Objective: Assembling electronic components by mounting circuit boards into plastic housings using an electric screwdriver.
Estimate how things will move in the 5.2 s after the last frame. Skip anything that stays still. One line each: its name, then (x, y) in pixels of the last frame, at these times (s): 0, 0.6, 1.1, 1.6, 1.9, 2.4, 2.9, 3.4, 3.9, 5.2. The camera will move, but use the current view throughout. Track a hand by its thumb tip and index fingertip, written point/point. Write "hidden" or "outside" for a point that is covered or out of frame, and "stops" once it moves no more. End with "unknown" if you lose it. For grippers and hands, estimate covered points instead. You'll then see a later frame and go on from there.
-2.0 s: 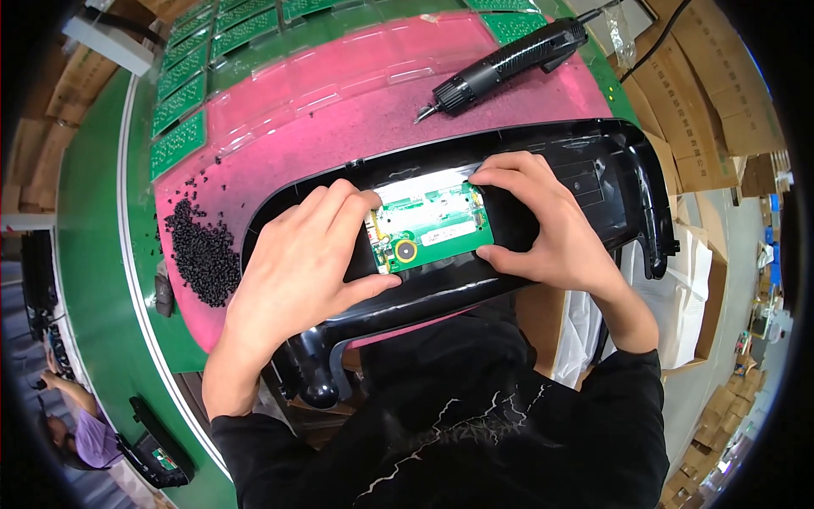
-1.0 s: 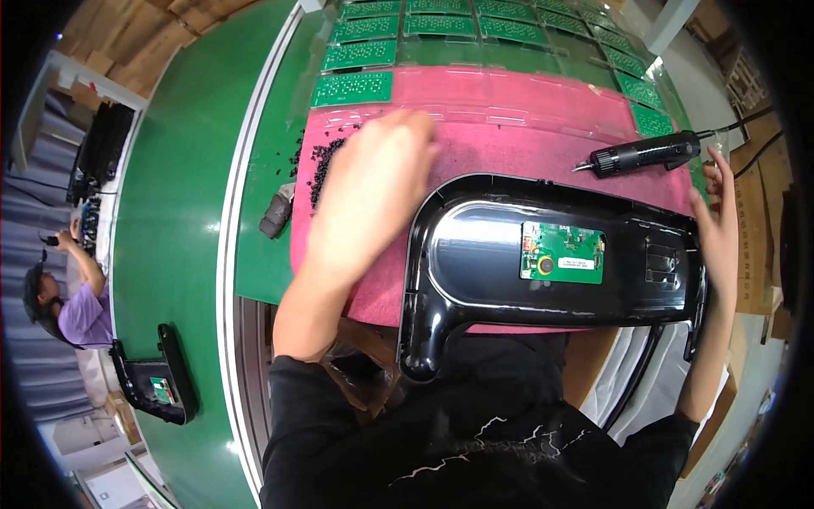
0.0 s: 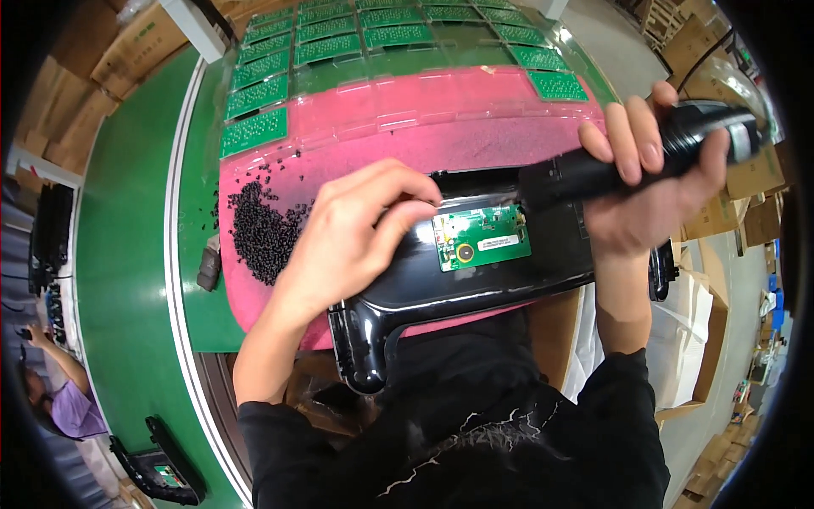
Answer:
black electric screwdriver: (630, 159) (618, 238) (616, 246) (620, 171) (619, 167) (607, 156) (607, 206) (573, 188) (555, 145) (580, 235)
pinch of small black screws: (435, 207) (458, 234) (466, 245) hidden hidden hidden (468, 251) (440, 236) hidden (459, 254)
left hand: (417, 208)/(419, 198) (448, 236)/(450, 220) (452, 244)/(455, 227) (431, 245)/(422, 234) (445, 264)/(435, 247) (443, 263)/(435, 247) (458, 263)/(447, 244) (452, 248)/(439, 225) (415, 194)/(407, 197) (454, 262)/(452, 245)
right hand: (722, 134)/(658, 81) (757, 288)/(714, 177) (737, 318)/(685, 183) (647, 158)/(590, 131) (641, 156)/(585, 129) (592, 162)/(555, 136) (714, 206)/(651, 155) (693, 147)/(612, 106) (541, 133)/(491, 113) (700, 307)/(631, 198)

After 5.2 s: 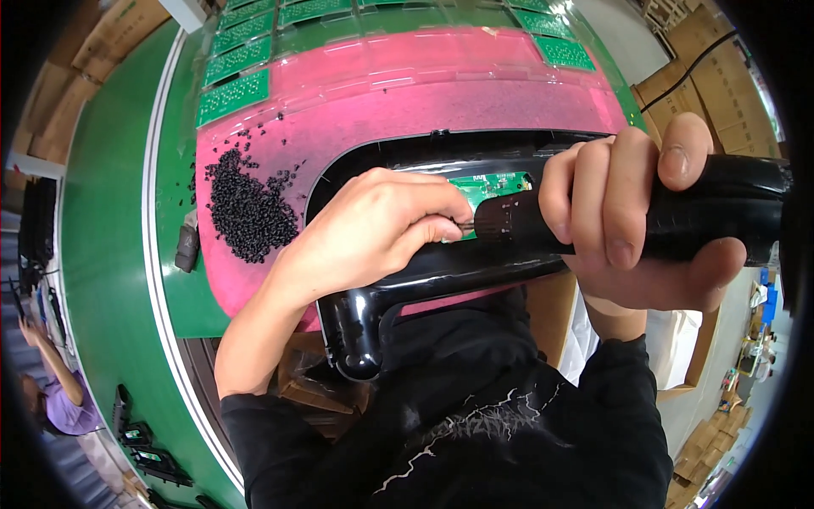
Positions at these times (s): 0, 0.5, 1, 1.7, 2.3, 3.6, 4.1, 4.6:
black plastic housing: (490, 229) (490, 229) (490, 229) (490, 229) (490, 229) (493, 233) (562, 228) (48, 316)
green circuit board: (483, 204) (483, 204) (483, 204) (483, 204) (483, 204) (483, 224) (503, 227) (68, 276)
black electric screwdriver: (623, 214) (608, 201) (588, 207) (602, 180) (659, 191) (584, 76) stops
pinch of small black screws: (463, 225) hidden hidden (444, 220) hidden hidden hidden hidden
left hand: (458, 235)/(456, 215) (445, 174)/(427, 182) (436, 184)/(427, 174) (438, 221)/(429, 208) (450, 257)/(469, 185) (390, 183)/(391, 153) (393, 197)/(405, 174) (106, 355)/(110, 338)
right hand: (742, 310)/(690, 177) (630, 237)/(554, 149) (592, 251)/(531, 166) (625, 215)/(542, 140) (724, 212)/(664, 140) (684, 126)/(672, 78) unknown

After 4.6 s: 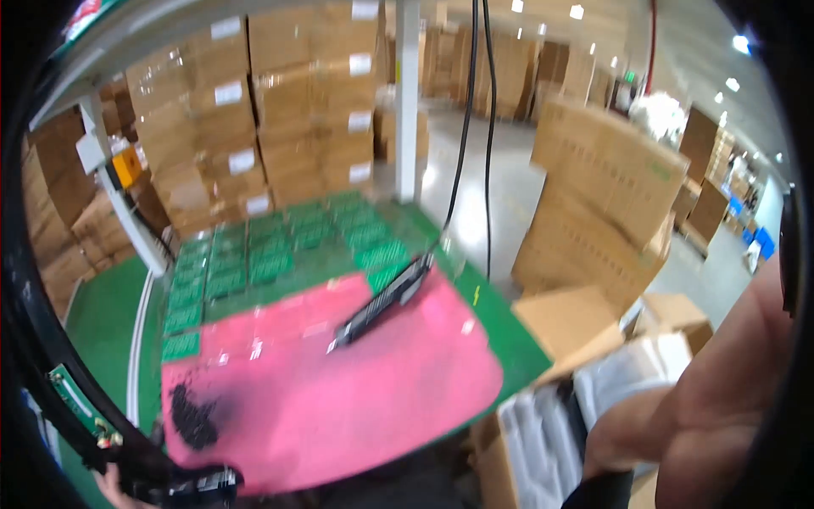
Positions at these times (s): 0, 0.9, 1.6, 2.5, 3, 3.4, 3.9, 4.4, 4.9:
black plastic housing: (70, 414) (84, 431) hidden (105, 479) stops
green circuit board: (81, 406) hidden hidden (108, 480) stops
black plastic housing: hidden (605, 392) (581, 433) (570, 366) (367, 419) stops
green circuit board: (270, 269) (270, 269) (270, 269) (270, 269) (270, 269) (269, 269) (281, 362) (329, 404) (342, 414)
left hand: (99, 459)/(103, 455) (71, 423)/(75, 417) (78, 367)/(75, 351) (273, 379)/(274, 354) (290, 393)/(283, 384) (282, 384)/(271, 368) (259, 388)/(250, 340) (298, 433)/(290, 374) (310, 447)/(303, 397)
right hand: (676, 406)/(707, 379) (567, 500)/(584, 485) (564, 449)/(582, 439) (577, 419)/(582, 420) (301, 309)/(288, 286) (287, 284)/(279, 259) (309, 354)/(279, 330) (371, 388)/(363, 364) (384, 428)/(370, 381)

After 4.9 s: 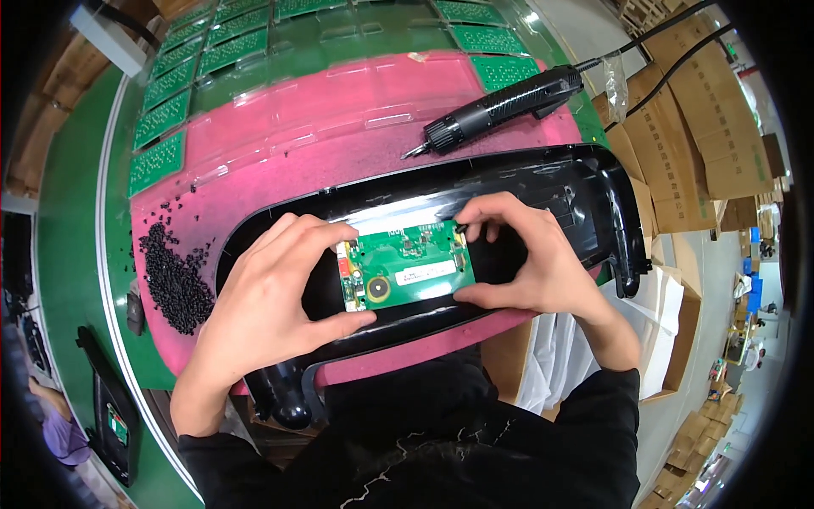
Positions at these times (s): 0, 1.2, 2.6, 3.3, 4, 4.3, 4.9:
black electric screwdriver: (504, 108) (504, 108) (459, 213) (344, 374) (553, 245) (563, 171) (539, 144)
green circuit board: (406, 265) (397, 256) (388, 247) stops
pinch of small black screws: hidden hidden (308, 248) (337, 265) (313, 242) (324, 250) (345, 268)
left hand: (352, 317)/(352, 237) (351, 298)/(341, 232) (292, 248)/(296, 239) (332, 286)/(317, 261) (310, 252)/(305, 241) (346, 289)/(340, 273) (340, 292)/(334, 278)
right hand: (465, 296)/(464, 222) (479, 276)/(471, 182) (697, 152)/(545, 22) outside/(672, 295) (696, 286)/(583, 134) (563, 169)/(517, 120) (490, 161)/(455, 108)

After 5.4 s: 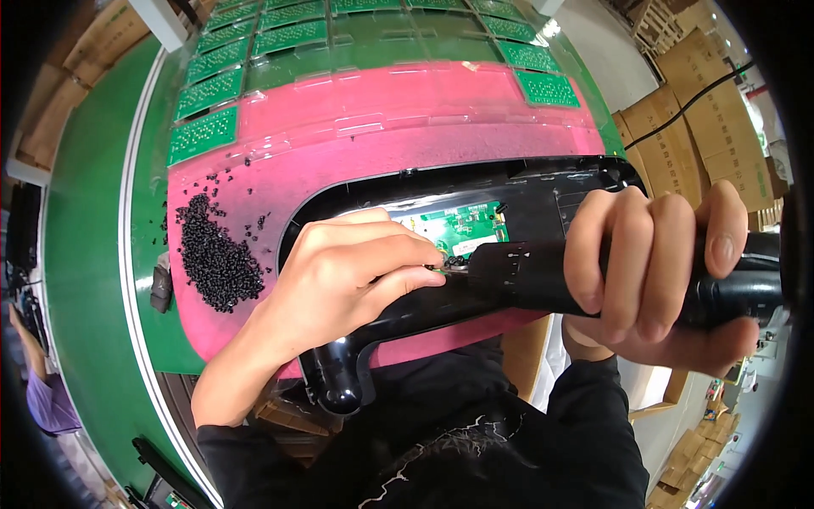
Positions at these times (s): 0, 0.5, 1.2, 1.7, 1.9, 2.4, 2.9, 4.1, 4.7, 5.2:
black electric screwdriver: (617, 276) (617, 289) (570, 200) (567, 184) (560, 147) (609, 226) (607, 244) (600, 263) (646, 250) (632, 225)
pinch of small black screws: (445, 267) (443, 268) (419, 227) (424, 235) (427, 238) (433, 247) (430, 261) (429, 259) hidden hidden
left hand: (429, 280)/(427, 260) (427, 280)/(427, 260) (403, 240)/(379, 243) (393, 242)/(385, 231) (393, 236)/(384, 229) (421, 257)/(414, 237) (433, 272)/(424, 248) (416, 266)/(408, 251) (421, 291)/(433, 216) (405, 290)/(423, 215)
right hand: (737, 359)/(727, 244) (720, 396)/(724, 275) (597, 229)/(531, 148) (518, 212)/(497, 154) (469, 202)/(461, 145) (726, 258)/(648, 177) (722, 275)/(650, 190) (683, 329)/(614, 230) (704, 296)/(654, 204) (649, 239)/(599, 186)

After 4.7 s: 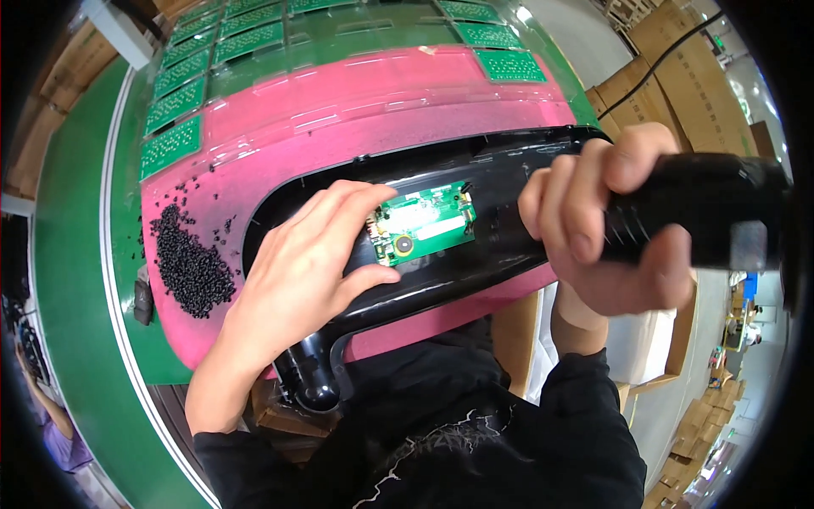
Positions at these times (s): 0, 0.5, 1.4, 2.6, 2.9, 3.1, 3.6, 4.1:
black electric screwdriver: (623, 214) (607, 191) (499, 90) stops
black plastic housing: (435, 238) (435, 238) (452, 247) hidden hidden hidden hidden hidden
green circuit board: (422, 224) (422, 224) (423, 254) hidden hidden hidden hidden hidden
white foam wrapping sheets: hidden hidden (605, 316) (563, 315) (648, 345) (616, 316) (535, 312) (664, 326)
left hand: (390, 281)/(393, 202) (375, 281)/(385, 202) (310, 237)/(303, 224) (70, 229)/(39, 199) (71, 254)/(41, 234) (61, 271)/(36, 250) (116, 326)/(98, 289) (319, 399)/(305, 300)
right hand: (694, 254)/(622, 158) (621, 197)/(562, 149) (700, 243)/(714, 220) (597, 305)/(587, 303) (710, 367)/(711, 358) (632, 305)/(655, 303) (528, 274)/(535, 278) (710, 380)/(709, 376)

